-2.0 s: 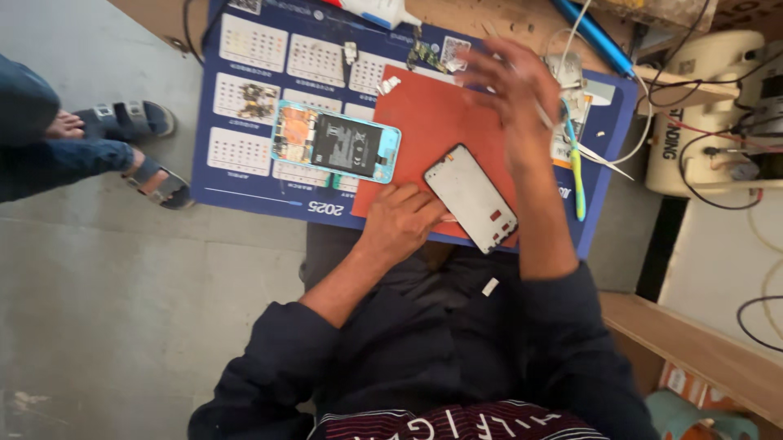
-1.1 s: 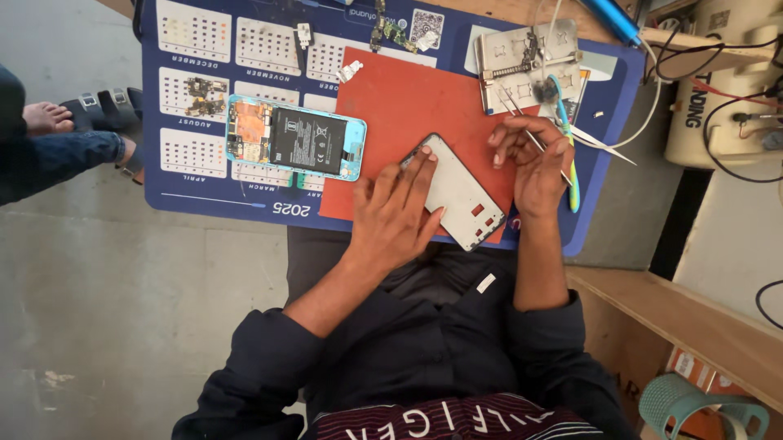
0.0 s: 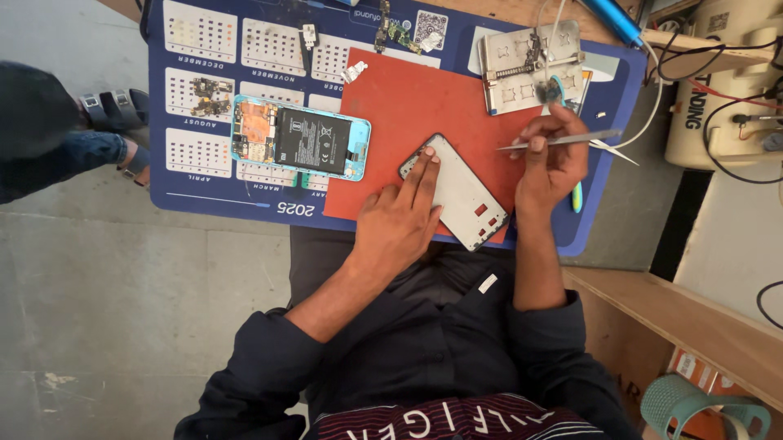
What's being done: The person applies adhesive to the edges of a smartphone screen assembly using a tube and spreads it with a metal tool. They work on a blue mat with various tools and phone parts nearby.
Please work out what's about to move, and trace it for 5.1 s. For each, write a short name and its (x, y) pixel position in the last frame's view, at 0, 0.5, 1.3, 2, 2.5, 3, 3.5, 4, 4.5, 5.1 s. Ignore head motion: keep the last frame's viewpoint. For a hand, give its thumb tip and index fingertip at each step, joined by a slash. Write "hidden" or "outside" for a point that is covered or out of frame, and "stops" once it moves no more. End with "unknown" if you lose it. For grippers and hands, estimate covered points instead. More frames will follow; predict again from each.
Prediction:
metal tweezers: (559, 141) (543, 136) (575, 122) (548, 143) (493, 163) (487, 164) (485, 166) (492, 159) stops
right hand: (531, 136)/(549, 107) (510, 129)/(517, 127) (567, 118)/(541, 127) (509, 135)/(514, 131) (469, 158)/(471, 148) (462, 160)/(465, 150) (460, 161)/(464, 150) (466, 153)/(470, 145) stops

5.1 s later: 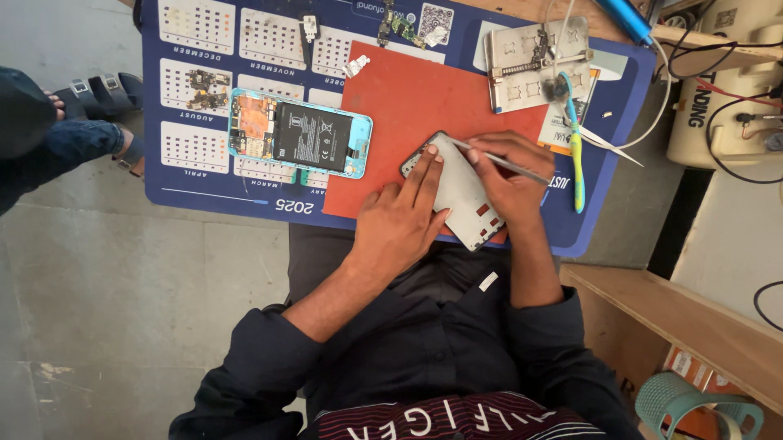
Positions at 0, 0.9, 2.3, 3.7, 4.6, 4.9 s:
metal tweezers: (495, 160) (487, 181) (480, 186) stops
right hand: (470, 151)/(474, 143) (462, 156)/(462, 150) stops

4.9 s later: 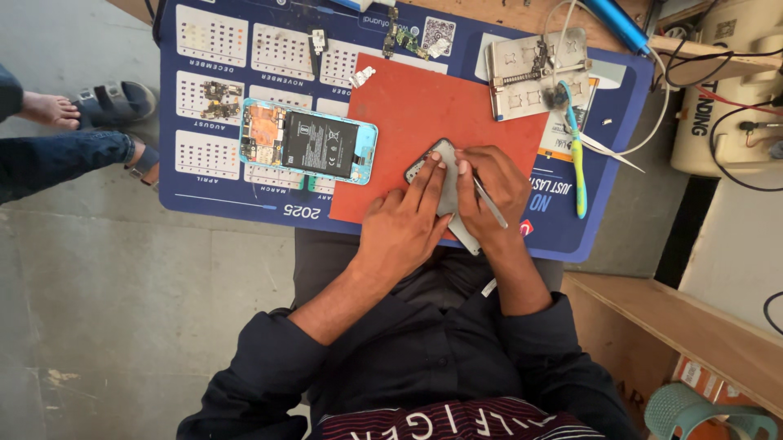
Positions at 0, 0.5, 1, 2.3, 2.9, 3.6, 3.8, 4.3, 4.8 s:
metal tweezers: (483, 194) (487, 194) (491, 195) (474, 192) (479, 183) (482, 159) (483, 153) stops
left hand: (447, 217)/(438, 164) (448, 216)/(437, 164) (447, 216)/(438, 163) (446, 217)/(437, 165) (444, 216)/(433, 186) stops
right hand: (467, 160)/(463, 159) (469, 159)/(465, 160) (474, 157)/(468, 161) (448, 166)/(444, 155) (454, 166)/(456, 155) (447, 155)/(483, 124) (449, 153)/(483, 123) (448, 150)/(478, 128) (448, 151)/(472, 136)

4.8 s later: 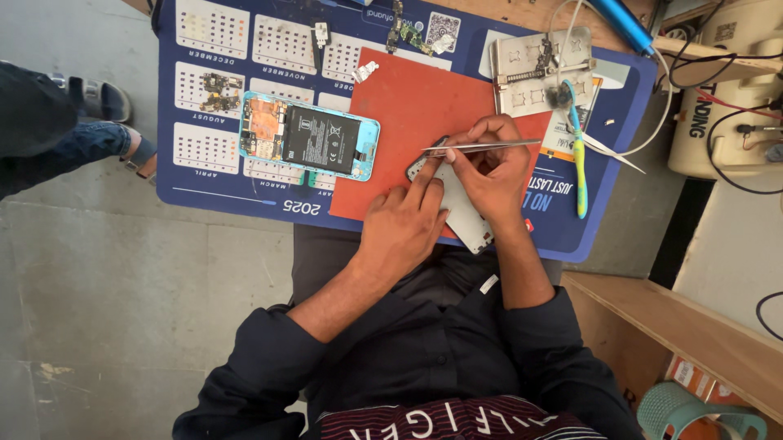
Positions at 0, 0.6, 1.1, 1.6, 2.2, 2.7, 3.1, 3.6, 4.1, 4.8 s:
metal tweezers: (482, 145) (481, 145) (467, 156) (474, 150) (477, 151) (480, 148) (471, 151) (465, 159) stops
left hand: (444, 214)/(434, 185) (444, 213)/(434, 185) (443, 216)/(436, 179) (443, 215)/(435, 186) (449, 223)/(439, 185) stops
right hand: (448, 149)/(473, 134) (449, 148)/(469, 139) (434, 163)/(447, 153) (442, 156)/(455, 146) (447, 155)/(464, 139) (450, 153)/(468, 144) (442, 159)/(458, 150) (438, 164)/(452, 156) (438, 165)/(449, 158) (439, 165)/(445, 157)

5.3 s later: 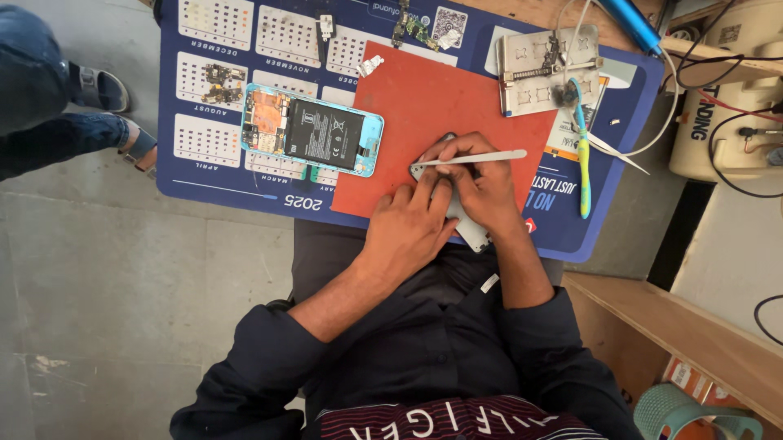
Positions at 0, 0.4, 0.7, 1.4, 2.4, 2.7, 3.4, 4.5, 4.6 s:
metal tweezers: (470, 159) (476, 152) (472, 146) (446, 126) (470, 127) (472, 127) (466, 131) (475, 108) (481, 100)
left hand: (452, 224)/(442, 180) (452, 224)/(443, 184) (453, 224)/(441, 183) (455, 223)/(441, 186) (454, 221)/(440, 183) (453, 222)/(439, 184) (453, 222)/(439, 185) (456, 196)/(446, 161) (455, 192)/(445, 156)
right hand: (445, 161)/(450, 155) (445, 157)/(454, 150) (442, 154)/(454, 139) (438, 141)/(444, 122) (440, 140)/(456, 127) (442, 140)/(459, 127) (440, 141)/(455, 128) (459, 110)/(474, 89) (456, 107)/(471, 86)

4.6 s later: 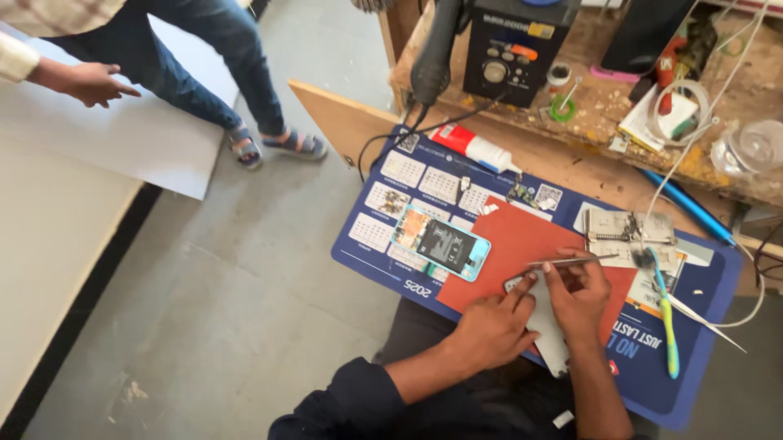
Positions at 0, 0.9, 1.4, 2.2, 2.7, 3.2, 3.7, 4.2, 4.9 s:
metal tweezers: (570, 260) (558, 252) (565, 252) (575, 248) (576, 253) (580, 273) (579, 271) (576, 271) (568, 274)
left hand: (536, 336)/(530, 299) (529, 325)/(523, 293) (536, 309)/(533, 284) (535, 301)/(537, 279) (536, 301)/(539, 281) (517, 340)/(519, 320) (531, 344)/(522, 316) stops
right hand: (546, 261)/(561, 248) (534, 254)/(546, 242) (543, 251)/(554, 240) (549, 240)/(563, 228) (550, 246)/(563, 233) (547, 266)/(571, 255) (544, 263)/(565, 253) (539, 263)/(561, 252) (533, 267)/(551, 257)

